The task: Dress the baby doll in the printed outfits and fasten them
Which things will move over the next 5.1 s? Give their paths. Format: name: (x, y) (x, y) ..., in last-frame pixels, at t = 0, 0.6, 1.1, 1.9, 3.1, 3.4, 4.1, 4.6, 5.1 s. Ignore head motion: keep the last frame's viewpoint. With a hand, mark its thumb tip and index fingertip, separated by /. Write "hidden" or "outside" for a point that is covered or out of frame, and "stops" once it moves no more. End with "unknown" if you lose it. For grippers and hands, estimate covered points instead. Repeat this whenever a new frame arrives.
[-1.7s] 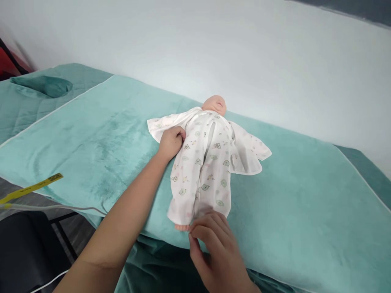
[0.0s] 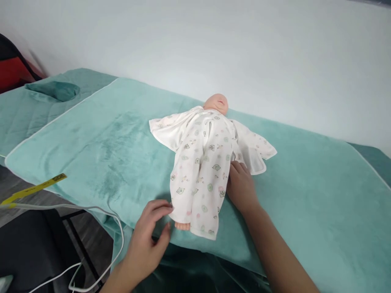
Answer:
white printed baby shirt: (220, 132) (220, 132) (220, 133) (215, 133) (210, 131) (209, 138) stops
white printed baby pants: (201, 173) (201, 173) (200, 175) (198, 197) stops
left hand: (166, 219)/(173, 210) (163, 172)/(169, 169) (187, 162)/(193, 153) (167, 149)/(171, 149) (216, 145)/(219, 147) (207, 107)/(209, 109) (219, 104)/(220, 107) (219, 105)/(216, 108) (217, 108)/(218, 106)
right hand: (225, 174)/(221, 174) (224, 178)/(219, 176) (228, 177)/(220, 175) (240, 171)/(237, 172) (233, 128)/(230, 131) (213, 116)/(221, 123) (221, 108)/(220, 110) (221, 110)/(219, 108) (218, 117)/(212, 113)

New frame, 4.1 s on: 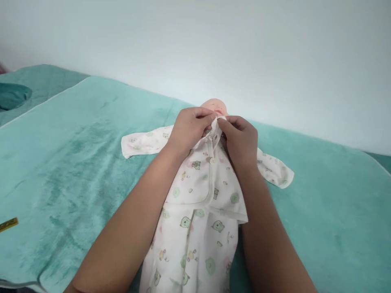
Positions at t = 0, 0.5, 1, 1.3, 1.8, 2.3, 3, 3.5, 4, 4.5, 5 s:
left hand: (218, 118)/(218, 123) (217, 120)/(213, 123) (214, 123)/(215, 120) (214, 123)/(215, 116) (211, 130)/(210, 121) (211, 128)/(210, 119) (211, 123)/(209, 123) (212, 137)/(211, 141) (220, 131)/(217, 136) (223, 134)/(215, 136) (221, 138)/(213, 135)
right hand: (220, 122)/(219, 125) (220, 126)/(217, 123) (216, 139)/(207, 131) (221, 140)/(214, 135) (216, 141)/(215, 129) (216, 141)/(214, 130) (219, 140)/(220, 130) (216, 141)/(215, 147) (223, 138)/(222, 138) (218, 143)/(217, 139) (212, 148)/(213, 139)

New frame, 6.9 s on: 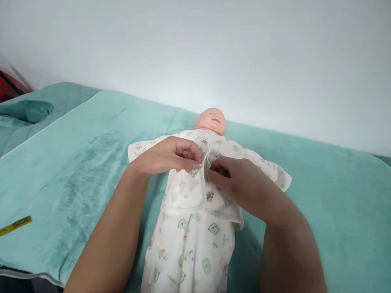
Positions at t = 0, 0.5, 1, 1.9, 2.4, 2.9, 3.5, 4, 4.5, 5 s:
left hand: (203, 167)/(197, 168) (202, 167)/(201, 163) (206, 167)/(203, 163) (209, 168)/(204, 163) (204, 168)/(204, 163) (198, 165)/(201, 159) (199, 162)/(199, 156) (201, 162)/(200, 156) (204, 161)/(203, 157) (204, 139)/(210, 137)
right hand: (208, 171)/(219, 185) (213, 165)/(218, 178) (206, 163)/(214, 176) (205, 172)/(209, 166) (202, 174)/(210, 167) (205, 172)/(212, 167) (203, 160)/(212, 169) (206, 159)/(211, 169) (206, 160)/(211, 170) (224, 141)/(222, 147)

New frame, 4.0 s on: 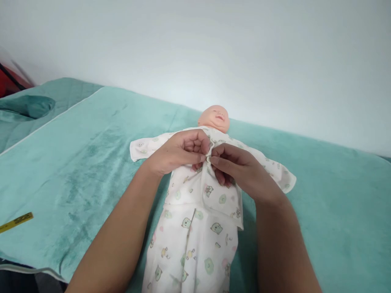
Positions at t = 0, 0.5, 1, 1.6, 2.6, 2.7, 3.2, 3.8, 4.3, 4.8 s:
white printed baby shirt: (206, 177) (207, 177) (207, 175) (206, 174) (206, 174) (206, 174) (206, 174) (206, 174) (206, 175) (208, 162)
left hand: (205, 160)/(204, 154) (209, 159)/(207, 155) (209, 136)/(215, 135) (204, 147)/(213, 145) (202, 139)/(213, 135) (203, 139)/(213, 134) (203, 141)/(218, 134) (216, 141)/(208, 146) (207, 137)/(207, 137) (194, 133)/(200, 132)
right hand: (211, 157)/(216, 168) (211, 159)/(216, 168) (230, 139)/(227, 145) (223, 145)/(218, 137) (218, 143)/(213, 136) (217, 143)/(212, 136) (215, 144)/(210, 133) (221, 143)/(216, 141) (217, 147)/(219, 156) (193, 205)/(187, 212)

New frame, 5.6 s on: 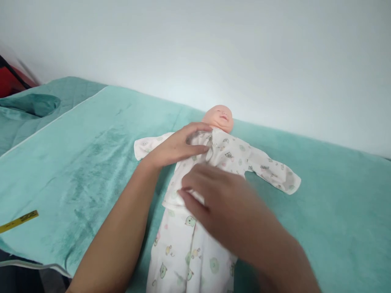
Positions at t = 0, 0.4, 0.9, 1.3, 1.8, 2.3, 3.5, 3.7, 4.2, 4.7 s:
white printed baby shirt: (211, 163) (208, 174) (209, 174) (209, 174) (209, 175) (210, 170) (209, 167) stops
left hand: (210, 147)/(216, 131) (210, 149)/(217, 133) (213, 152)/(218, 133) (207, 134)/(215, 128) (216, 148)/(221, 131) (217, 142)/(220, 131) (152, 151)/(151, 141) (149, 147)/(149, 138) (143, 148)/(141, 135) (132, 143)/(132, 139)
right hand: (191, 189)/(193, 202) (211, 158)/(224, 173) (215, 153)/(228, 169) (215, 153)/(219, 159) (219, 162)/(208, 167) (205, 213)/(220, 214) unknown

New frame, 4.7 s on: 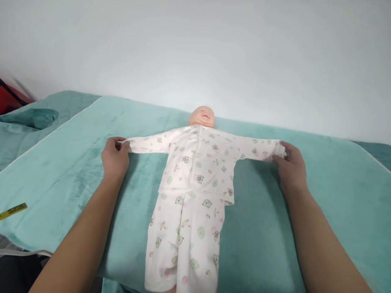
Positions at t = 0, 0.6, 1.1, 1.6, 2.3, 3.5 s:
white printed baby shirt: (197, 160) (198, 161) (197, 160) (200, 169) (200, 169) (201, 159)
white printed baby pants: (185, 240) (185, 240) (185, 240) (188, 225) (187, 238) (193, 225)
left hand: (127, 144)/(127, 141) (130, 147)/(138, 140) (132, 144)/(136, 140) outside/(180, 281) outside (188, 166)/(183, 153)
right hand: (274, 157)/(279, 144) (271, 158)/(272, 147) (240, 184)/(240, 167) outside outside (222, 158)/(222, 152)

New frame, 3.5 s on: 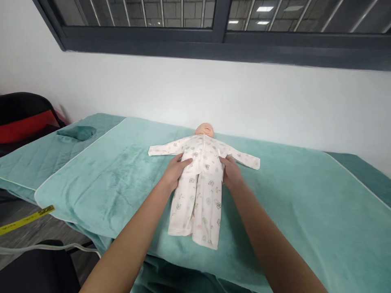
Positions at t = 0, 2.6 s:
white printed baby pants: (197, 207) (201, 194)
right hand: (217, 157)/(217, 155) (224, 237)/(219, 229)

